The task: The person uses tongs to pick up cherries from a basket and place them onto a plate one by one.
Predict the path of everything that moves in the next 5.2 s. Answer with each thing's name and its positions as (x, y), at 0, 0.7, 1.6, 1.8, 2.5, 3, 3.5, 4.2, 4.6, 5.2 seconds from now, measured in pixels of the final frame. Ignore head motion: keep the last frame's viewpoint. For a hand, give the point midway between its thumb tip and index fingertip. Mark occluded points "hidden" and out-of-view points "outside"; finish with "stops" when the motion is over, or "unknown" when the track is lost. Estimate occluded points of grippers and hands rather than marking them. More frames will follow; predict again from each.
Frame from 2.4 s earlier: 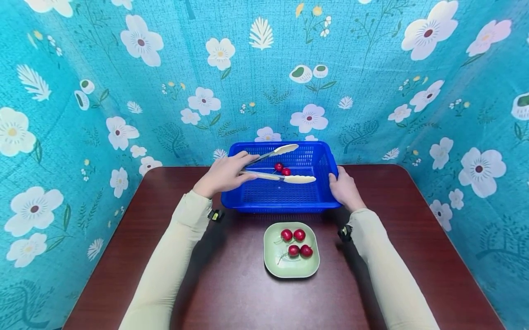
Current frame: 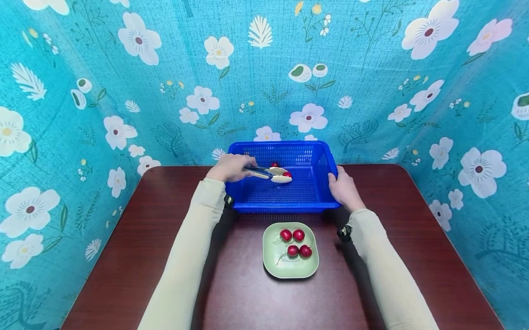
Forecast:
metal tongs with cream tips: (265, 172) (267, 171) (263, 162) (262, 163) (262, 175) (263, 184) (265, 198) (267, 229) (265, 237) (261, 239)
red cherry: (287, 174) (289, 171) (292, 157) (290, 156) (282, 171) (283, 180) (285, 194) (290, 228) (286, 239) (280, 247)
left hand: (259, 170) (261, 170) (252, 165) (252, 167) (250, 179) (251, 187) (251, 203) (255, 231) (251, 238) (247, 239)

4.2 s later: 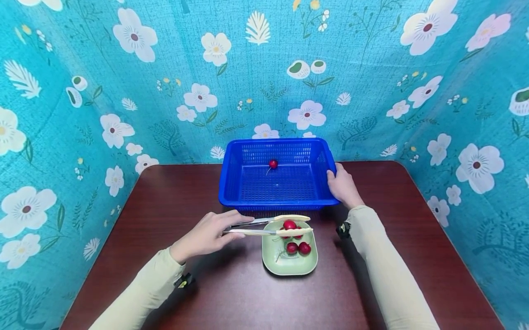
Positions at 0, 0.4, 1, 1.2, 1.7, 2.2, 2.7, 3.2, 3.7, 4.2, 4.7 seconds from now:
metal tongs with cream tips: (266, 226) (263, 235) (260, 237) (260, 237) (261, 239) (263, 219) (257, 194) (252, 179) (249, 169) (250, 164) (251, 165)
red cherry: (289, 225) (285, 236) (279, 244) stops
left hand: (254, 229) (250, 236) (246, 237) (247, 237) (249, 236) (249, 221) (243, 199) (238, 186) (236, 177) (240, 168) (246, 165)

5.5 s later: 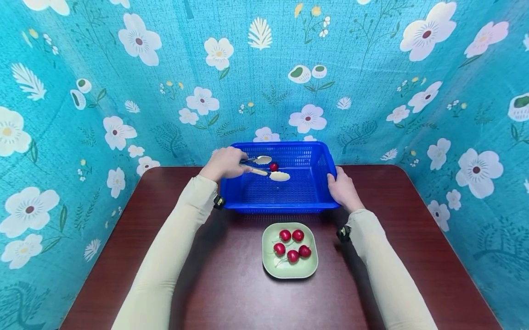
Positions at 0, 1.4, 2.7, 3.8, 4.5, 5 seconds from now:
metal tongs with cream tips: (257, 166) (261, 170) (265, 166) (262, 171) (263, 175) (263, 178)
dark red cherry: (274, 167) (278, 171) (284, 164) (287, 163) (288, 166) (289, 168)
left hand: (254, 163) (257, 167) (259, 167) (255, 174) (255, 178) (253, 181)

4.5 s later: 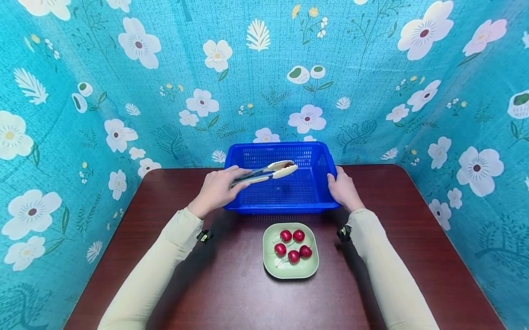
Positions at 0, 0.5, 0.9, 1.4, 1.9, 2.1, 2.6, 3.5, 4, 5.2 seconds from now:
metal tongs with cream tips: (263, 175) (263, 179) (263, 181) (265, 188) (268, 196) (268, 201) (269, 211) (268, 226) (266, 234) (264, 236)
dark red cherry: (288, 166) (288, 168) (290, 171) (295, 178) (298, 186) (300, 193) (302, 203) (305, 224) (300, 235) (289, 239)
left hand: (255, 178) (252, 182) (252, 187) (254, 194) (255, 202) (255, 208) (255, 215) (252, 229) (252, 236) (253, 237)

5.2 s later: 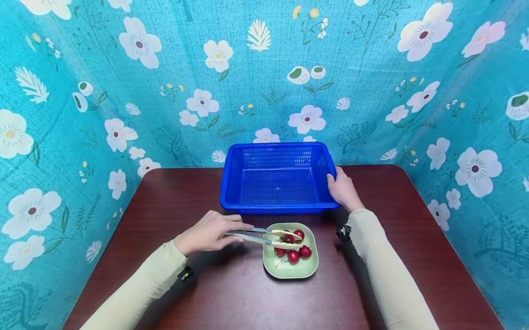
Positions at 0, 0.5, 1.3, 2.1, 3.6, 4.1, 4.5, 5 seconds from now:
metal tongs with cream tips: (264, 236) (263, 238) (263, 236) (265, 226) (249, 167) (228, 159) (212, 159) (197, 161)
left hand: (253, 237) (254, 238) (254, 234) (254, 224) (234, 177) (216, 170) (203, 169) (188, 172)

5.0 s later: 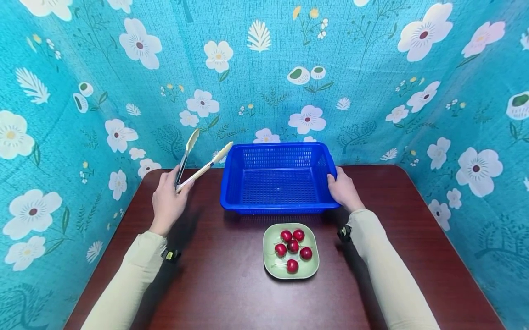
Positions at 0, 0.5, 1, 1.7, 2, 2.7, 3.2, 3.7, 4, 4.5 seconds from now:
metal tongs with cream tips: (198, 161) (191, 168) (192, 173) (194, 178) (195, 180) (195, 183) (195, 186) stops
left hand: (189, 173) (183, 178) (185, 182) (188, 187) (189, 189) (188, 192) (189, 194) (190, 196) (190, 197) (191, 201)

